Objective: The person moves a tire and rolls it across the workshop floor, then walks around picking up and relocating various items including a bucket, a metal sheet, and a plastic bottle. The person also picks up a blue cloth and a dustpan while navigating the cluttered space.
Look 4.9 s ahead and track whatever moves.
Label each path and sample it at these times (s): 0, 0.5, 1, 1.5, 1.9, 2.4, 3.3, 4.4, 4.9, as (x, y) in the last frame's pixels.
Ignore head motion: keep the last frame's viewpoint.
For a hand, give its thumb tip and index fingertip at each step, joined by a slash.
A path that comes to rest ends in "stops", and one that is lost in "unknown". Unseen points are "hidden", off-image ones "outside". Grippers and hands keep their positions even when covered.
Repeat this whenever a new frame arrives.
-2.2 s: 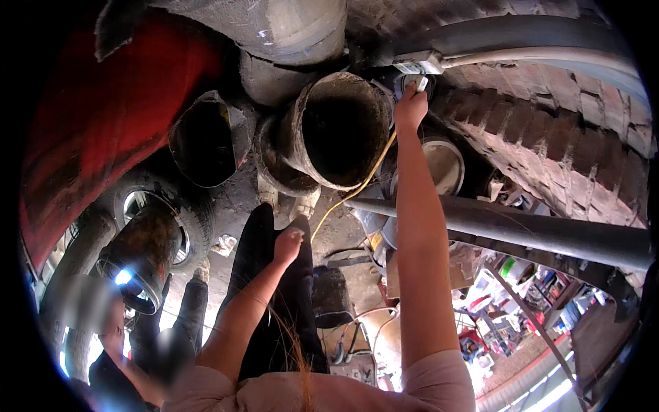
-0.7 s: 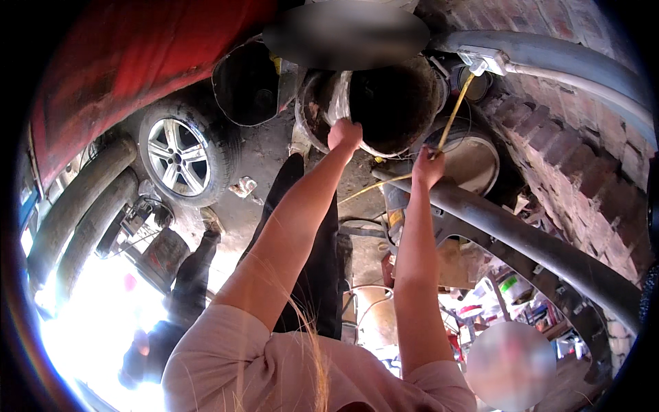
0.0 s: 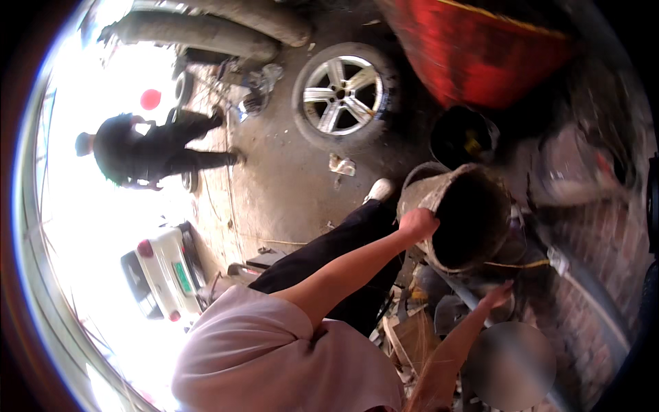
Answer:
dirty open bucket with wire handle: (463, 218) (354, 180) (265, 168) (263, 196) (278, 200) (277, 196) (218, 210) (225, 278) (227, 282)
shallow round metal basin: (417, 183) (417, 183) (417, 183) (417, 183) (436, 200) (438, 194) (323, 156) (229, 235) (222, 265)
left hand: (434, 220)/(428, 227) (331, 203)/(329, 213) (271, 198)/(278, 202) (270, 217)/(274, 216) (282, 218)/(286, 215) (280, 214)/(284, 213) (239, 222)/(244, 220) (235, 270)/(234, 266) (237, 267)/(240, 260)
right hand: (510, 282)/(511, 283) (451, 264)/(455, 264) (378, 216)/(384, 217) (376, 211)/(381, 212) (410, 226)/(413, 228) (427, 217)/(420, 219) (339, 159)/(339, 168) (214, 235)/(217, 235) (214, 211)/(219, 208)

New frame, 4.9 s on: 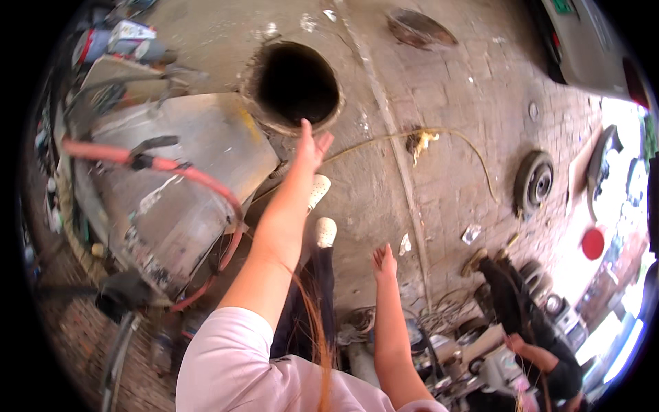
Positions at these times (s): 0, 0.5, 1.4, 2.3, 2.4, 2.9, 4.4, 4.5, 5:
dirty open bucket with wire handle: (293, 88) (244, 142) hidden hidden hidden hidden hidden hidden hidden
left hand: (306, 122)/(316, 130) (288, 282)/(290, 278) (301, 351)/(304, 349) (235, 352)/(234, 350) (236, 349)/(234, 347) (213, 367)/(213, 363) (184, 336)/(183, 333) (195, 345)/(196, 342) (192, 353)/(192, 349)
right hand: (388, 245)/(379, 246) (394, 221)/(393, 214) (189, 294)/(193, 290) (137, 338)/(137, 335) (141, 348)/(142, 345) (159, 368)/(158, 366) (154, 408)/(157, 402) (149, 399)/(155, 397) (154, 372)/(153, 370)

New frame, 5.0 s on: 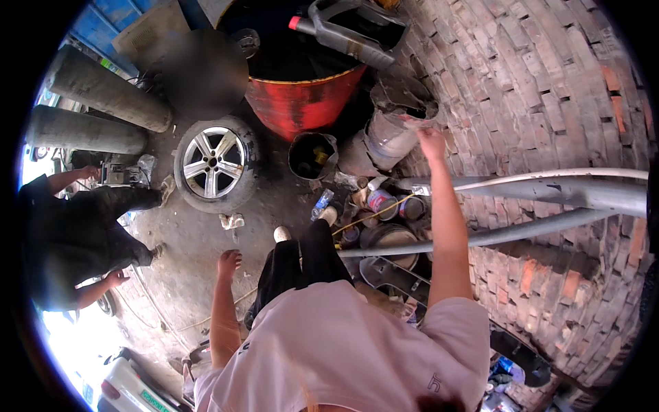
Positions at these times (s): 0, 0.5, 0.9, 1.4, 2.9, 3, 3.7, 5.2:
grey metal pail with torn lid flap: (397, 122) (396, 116) (400, 116) (404, 118) (379, 146) (375, 149) (275, 213) (166, 328)
left hand: (236, 251)/(238, 250) (309, 212)/(309, 210) (360, 142)/(361, 151) (388, 131)/(387, 135) (396, 147)/(400, 153) (393, 151)/(398, 155) (274, 236)/(281, 237) (174, 334)/(174, 333)
right hand: (418, 130)/(421, 130) (397, 114)/(397, 114) (402, 125)/(403, 125) (413, 131)/(416, 126) (415, 142)/(407, 145) (412, 143)/(404, 148) (313, 207)/(309, 213) (174, 311)/(178, 310)

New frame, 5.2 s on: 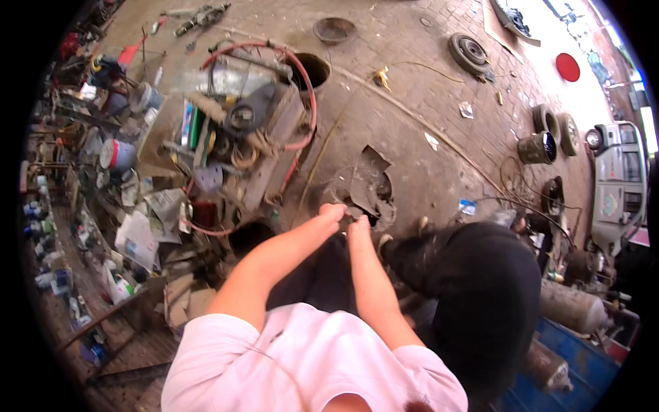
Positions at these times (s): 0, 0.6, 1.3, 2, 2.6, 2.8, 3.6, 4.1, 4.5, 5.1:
grey metal pail with torn lid flap: (362, 188) (387, 70) (333, 34) (330, 28) (330, 28) hidden hidden hidden hidden hidden
left hand: (346, 205)/(346, 209) (379, 101)/(381, 104) (346, 59)/(352, 59) (348, 73)/(353, 76) (369, 173)/(374, 178) (369, 194)/(370, 201) (304, 331)/(306, 328) (343, 354)/(345, 352) (355, 357)/(357, 352) (317, 354)/(319, 347)
right hand: (362, 208)/(356, 209) (400, 105)/(398, 115) (354, 52)/(354, 58) (381, 43)/(381, 54) (322, 49)/(321, 55) (295, 75)/(294, 80) (222, 295)/(224, 294) (244, 375)/(244, 372) (269, 381)/(266, 378) (285, 375)/(282, 379)

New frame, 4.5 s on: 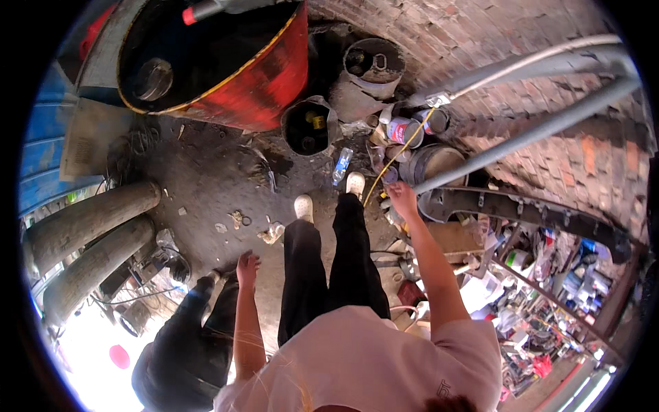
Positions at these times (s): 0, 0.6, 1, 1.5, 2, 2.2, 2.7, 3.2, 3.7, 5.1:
blue-striped pail with hole in lid: (372, 68) (372, 68) (372, 68) (372, 68) (372, 71) (371, 71) (377, 86) (386, 108) (395, 141) (382, 212)
broken rusty metal bucket shell: (355, 103) (355, 103) (355, 103) (355, 103) (355, 103) (355, 103) (355, 103) (355, 103) (356, 110) (369, 134)
left hand: (254, 256)/(253, 252) (302, 267)/(300, 266) (300, 265)/(300, 264) (307, 242)/(306, 241) (314, 216)/(315, 214) (300, 210)/(301, 208) (301, 192)/(302, 191) (327, 164)/(326, 162) (346, 135)/(334, 142) (351, 137)/(350, 134)
right hand: (389, 187)/(392, 186) (370, 113)/(376, 103) (366, 117)/(370, 105) (371, 105)/(376, 101) (379, 65)/(393, 66) (376, 61)/(381, 64) (393, 74)/(388, 89) (402, 102)/(401, 115) (417, 143)/(412, 152) (403, 216)/(399, 225)

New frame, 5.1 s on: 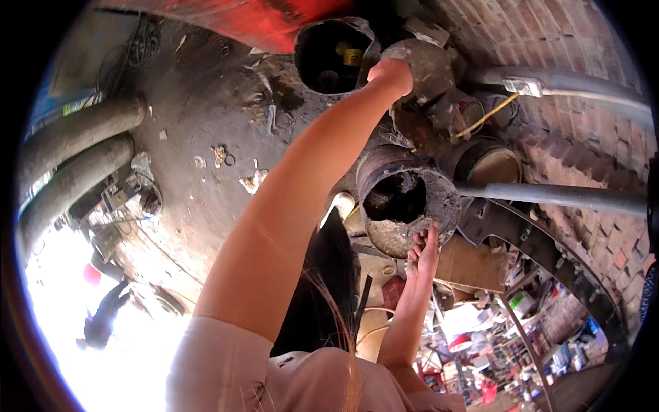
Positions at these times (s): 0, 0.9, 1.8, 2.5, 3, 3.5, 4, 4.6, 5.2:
blue-striped pail with hole in lid: (406, 202) (337, 222) (296, 179) (293, 180) (287, 190) (287, 190) (287, 190) hidden hidden
broken rusty metal bucket shell: (420, 88) (264, 142) (224, 194) (235, 196) (240, 192) (242, 184) (211, 227) (198, 289) (211, 317)
left hand: (396, 80)/(395, 76) (244, 167)/(240, 172) (238, 238)/(245, 240) (252, 236)/(266, 239) (254, 241)/(262, 244) (255, 240)/(259, 238) (233, 280)/(237, 278) (223, 320)/(227, 317) (229, 334)/(233, 331)
right hand: (436, 220)/(425, 230) (363, 222)/(366, 236) (314, 174)/(322, 182) (316, 167)/(326, 174) (228, 185)/(236, 176) (225, 190)/(229, 182) (189, 242)/(191, 236) (177, 298)/(177, 294) (195, 326)/(192, 322)

